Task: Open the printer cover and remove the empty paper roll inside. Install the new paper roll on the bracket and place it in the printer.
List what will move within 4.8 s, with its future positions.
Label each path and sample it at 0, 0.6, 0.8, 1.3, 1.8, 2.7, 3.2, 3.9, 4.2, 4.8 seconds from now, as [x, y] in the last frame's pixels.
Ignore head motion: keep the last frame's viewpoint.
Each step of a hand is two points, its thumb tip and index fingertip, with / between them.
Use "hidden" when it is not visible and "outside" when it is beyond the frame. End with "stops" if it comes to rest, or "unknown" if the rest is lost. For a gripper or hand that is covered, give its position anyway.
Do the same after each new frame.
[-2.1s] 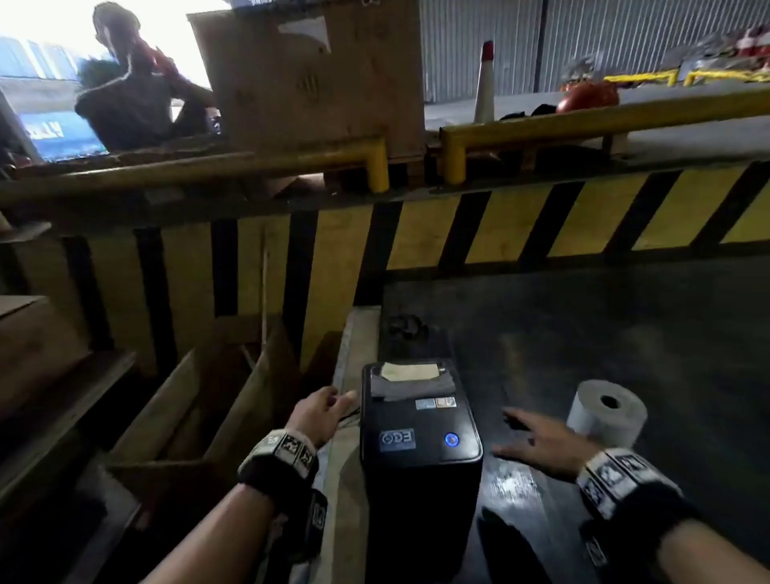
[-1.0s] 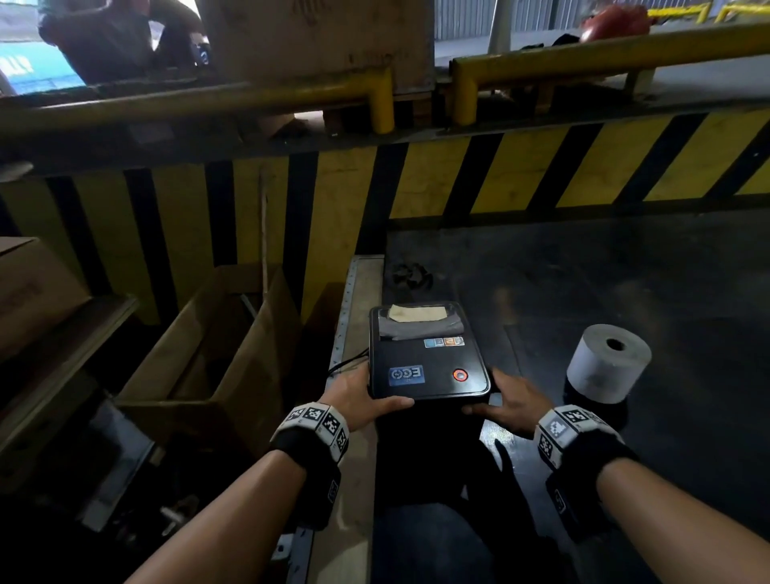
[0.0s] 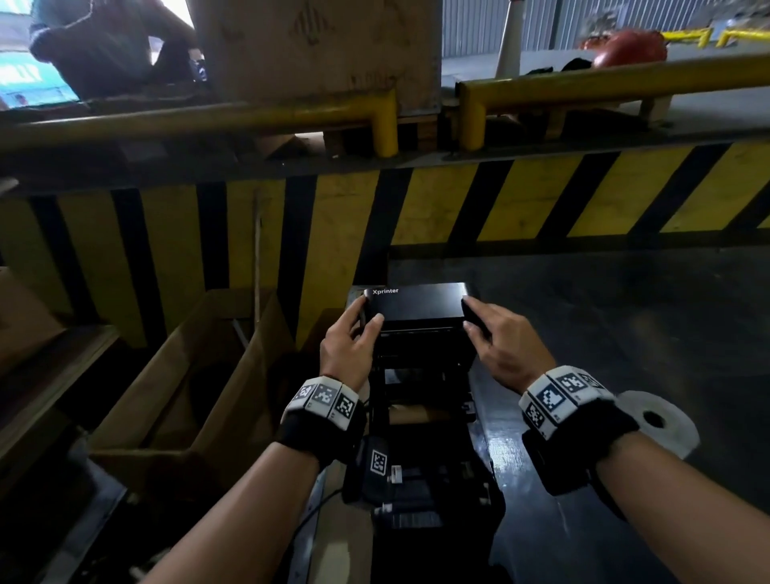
empty brown cardboard core: [413, 414] [413, 414] [413, 414] [419, 411] [481, 442] [686, 556] [698, 570] [637, 552] [661, 575] [668, 559]
black roll spindle with flange: [448, 413] [448, 413] [448, 413] [450, 409] [522, 446] [725, 565] [742, 573] [767, 557] [747, 576] hidden
black detachable spindle flange: hidden hidden hidden [388, 409] [431, 424] [571, 536] hidden hidden hidden hidden
left hand: [384, 315]/[371, 296] [392, 335]/[363, 315] [398, 392]/[384, 372] [397, 424]/[387, 393] [432, 435]/[433, 397] [580, 562]/[566, 531] [625, 583]/[581, 514] [593, 553]/[579, 537] outside/[603, 575] [616, 462]/[590, 427]
right hand: [466, 322]/[464, 296] [467, 332]/[471, 293] [470, 403]/[471, 363] [448, 434]/[451, 392] [543, 445]/[532, 413] [730, 550]/[710, 551] [724, 542]/[720, 553] outside [764, 549]/[756, 557] [685, 446]/[679, 413]

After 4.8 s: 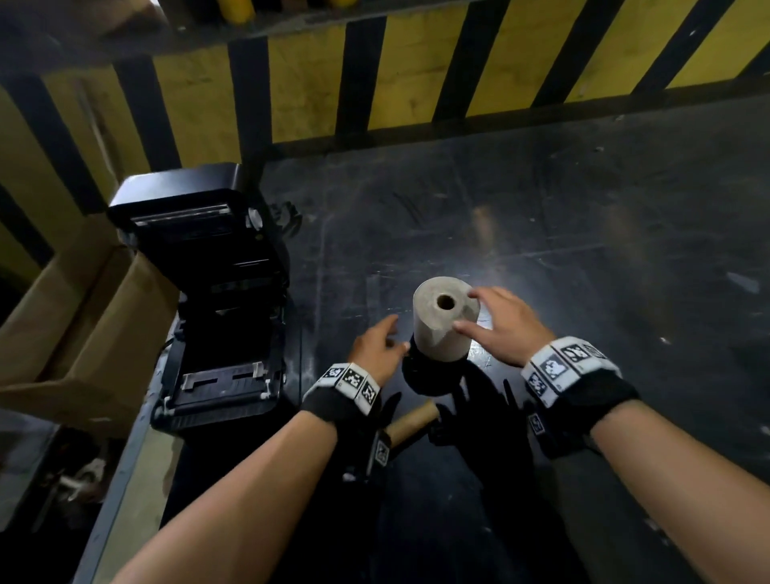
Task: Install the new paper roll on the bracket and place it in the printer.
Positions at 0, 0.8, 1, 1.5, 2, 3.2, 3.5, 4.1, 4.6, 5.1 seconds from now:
white paper roll: [444, 318] [438, 329] [433, 324] [434, 311] [429, 335] [408, 350] [411, 350] [394, 341] [385, 328] [355, 362]
black roll spindle with flange: hidden hidden hidden [485, 428] [485, 428] [485, 428] [483, 427] [512, 429] [531, 364] [435, 426]
small white sticker scrap: hidden hidden [438, 328] [439, 311] [442, 329] [511, 369] stops
left hand: [407, 346]/[398, 317] [417, 333]/[413, 313] [415, 316]/[415, 308] [420, 298]/[406, 277] [428, 320]/[408, 296] [405, 328]/[389, 311] [409, 326]/[391, 312] [389, 325]/[370, 304] [363, 322]/[349, 289] [308, 375]/[322, 318]
right hand: [454, 325]/[467, 295] [424, 308]/[431, 287] [447, 283]/[449, 276] [463, 287]/[464, 266] [445, 322]/[447, 321] [511, 364]/[515, 358] [505, 390]/[514, 379] [529, 410]/[542, 396] [562, 336]/[574, 337] [476, 368]/[486, 367]

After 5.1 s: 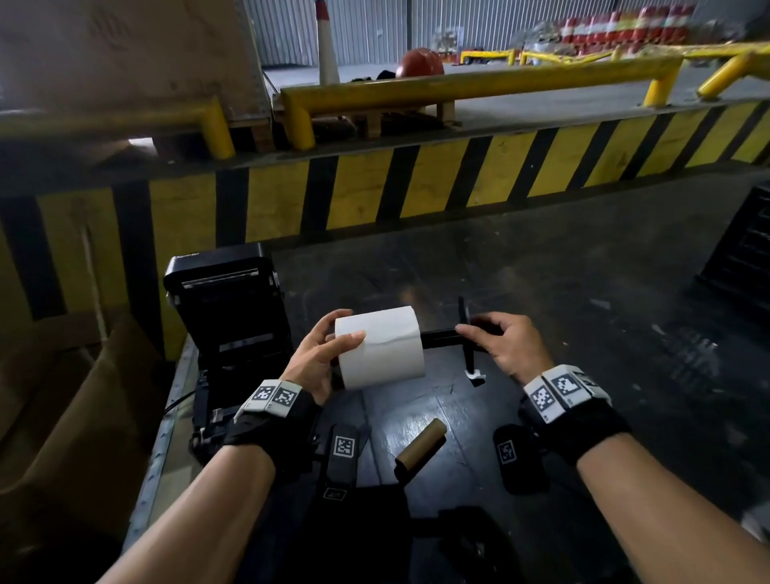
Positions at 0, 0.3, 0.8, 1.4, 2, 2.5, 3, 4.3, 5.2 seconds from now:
white paper roll: [379, 347] [385, 361] [396, 367] [403, 375] [402, 377] [406, 366] [405, 341] [335, 358] [223, 323]
black roll spindle with flange: [445, 338] [429, 358] [437, 358] [435, 359] [430, 362] [436, 352] [442, 337] [378, 349] [262, 312]
black detachable spindle flange: hidden hidden hidden hidden [346, 443] [342, 398] [357, 349] [287, 369] [175, 333]
left hand: [364, 337]/[359, 315] [365, 351]/[363, 327] [380, 361]/[371, 336] [353, 355]/[357, 363] [354, 453]/[344, 439] [343, 395]/[340, 387] [348, 346]/[354, 339] [310, 355]/[317, 346] [201, 332]/[198, 313]
right hand: [457, 327]/[462, 323] [429, 354]/[424, 347] [418, 337]/[406, 341] [414, 346]/[409, 354] [413, 349]/[405, 355] [417, 337]/[411, 345] [423, 313]/[417, 324] [370, 307]/[367, 313] [263, 313]/[263, 314]

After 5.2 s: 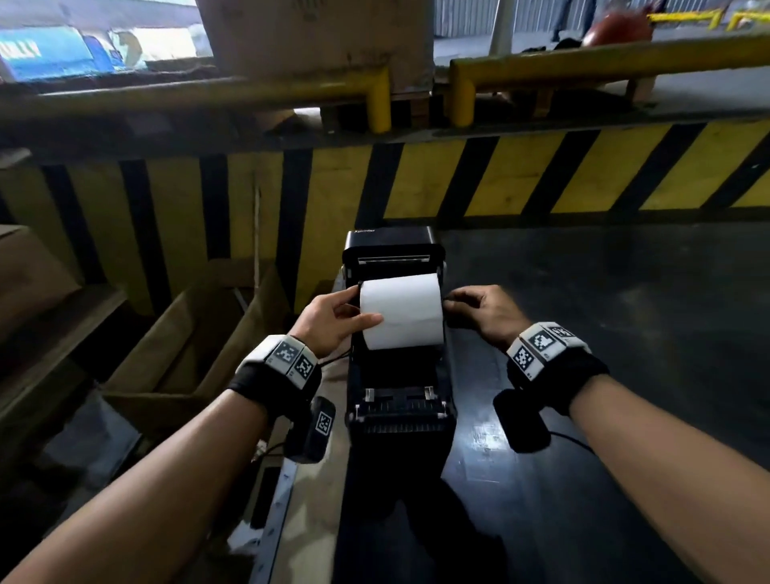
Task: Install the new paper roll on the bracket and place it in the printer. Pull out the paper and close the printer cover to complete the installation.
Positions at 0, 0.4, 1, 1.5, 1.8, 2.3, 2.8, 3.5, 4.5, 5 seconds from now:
white paper roll: [402, 311] [389, 335] [398, 349] stops
black roll spindle with flange: [445, 308] [429, 335] [437, 349] stops
black detachable spindle flange: [360, 312] [353, 331] [364, 346] [364, 348] hidden hidden hidden hidden hidden hidden
left hand: [388, 318]/[378, 295] [379, 339]/[363, 314] [382, 357]/[364, 326] [381, 364]/[365, 333] [379, 354]/[359, 345] [379, 368]/[368, 368] [379, 378]/[364, 394] [379, 384]/[370, 387] stops
right hand: [440, 308]/[441, 309] [425, 332]/[428, 331] [431, 347]/[429, 343] [428, 341]/[438, 358] [416, 351]/[432, 364] [417, 365]/[425, 374] [420, 377]/[430, 388] [419, 377]/[430, 384] [420, 380]/[425, 385] [420, 384]/[426, 388]

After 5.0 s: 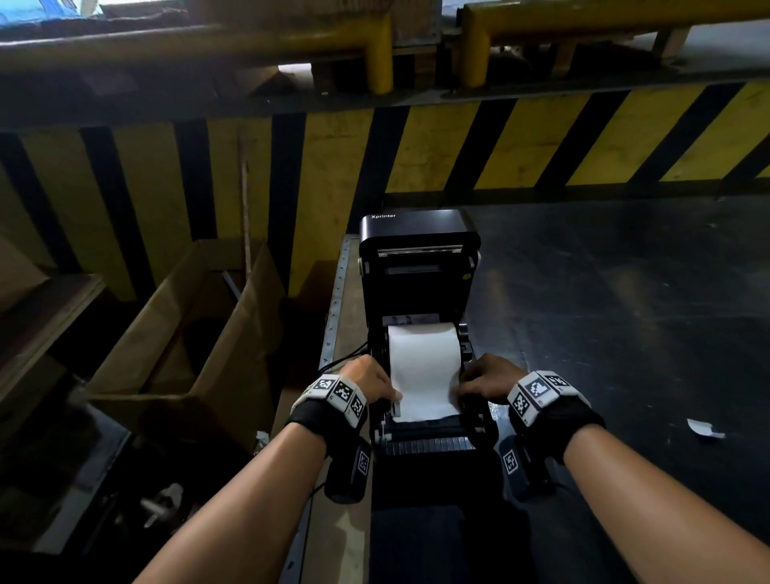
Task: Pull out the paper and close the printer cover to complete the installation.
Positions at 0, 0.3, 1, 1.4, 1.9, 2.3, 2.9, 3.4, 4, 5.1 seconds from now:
left hand: [403, 393]/[390, 397] [405, 394]/[390, 397] [409, 418]/[407, 412] [419, 420]/[411, 406] [415, 428]/[414, 429] [419, 448]/[416, 444] [420, 481]/[416, 475] [417, 501]/[414, 494] [390, 385]/[379, 385] [380, 231]/[368, 234]
right hand: [453, 393]/[458, 396] [454, 402]/[463, 403] [457, 412]/[453, 408] [455, 411]/[454, 412] [464, 427]/[463, 429] [476, 453]/[475, 452] [479, 477]/[479, 472] [484, 498]/[486, 491] [495, 458]/[488, 443] [458, 229]/[473, 217]

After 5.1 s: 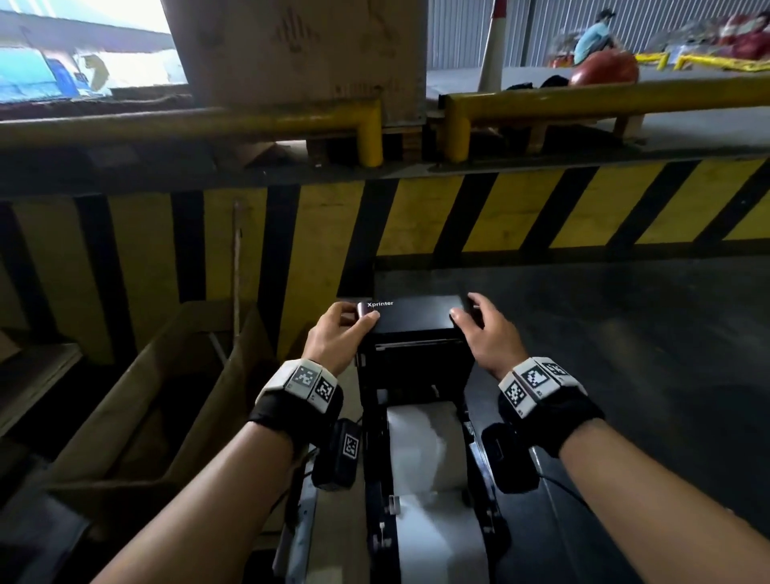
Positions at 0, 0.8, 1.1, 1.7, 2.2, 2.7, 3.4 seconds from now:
black printer cover: [414, 331] [436, 454] [435, 458] stops
left hand: [375, 311]/[363, 312] [407, 526]/[387, 461] [421, 531]/[381, 454] [419, 536]/[378, 455] [419, 536]/[380, 456] [418, 537]/[381, 457] [420, 539]/[384, 461]
right hand: [454, 309]/[467, 294] [487, 537]/[485, 463] [480, 515]/[491, 452] [479, 536]/[484, 452] [478, 528]/[488, 452] [480, 525]/[490, 452] [485, 524]/[495, 457]

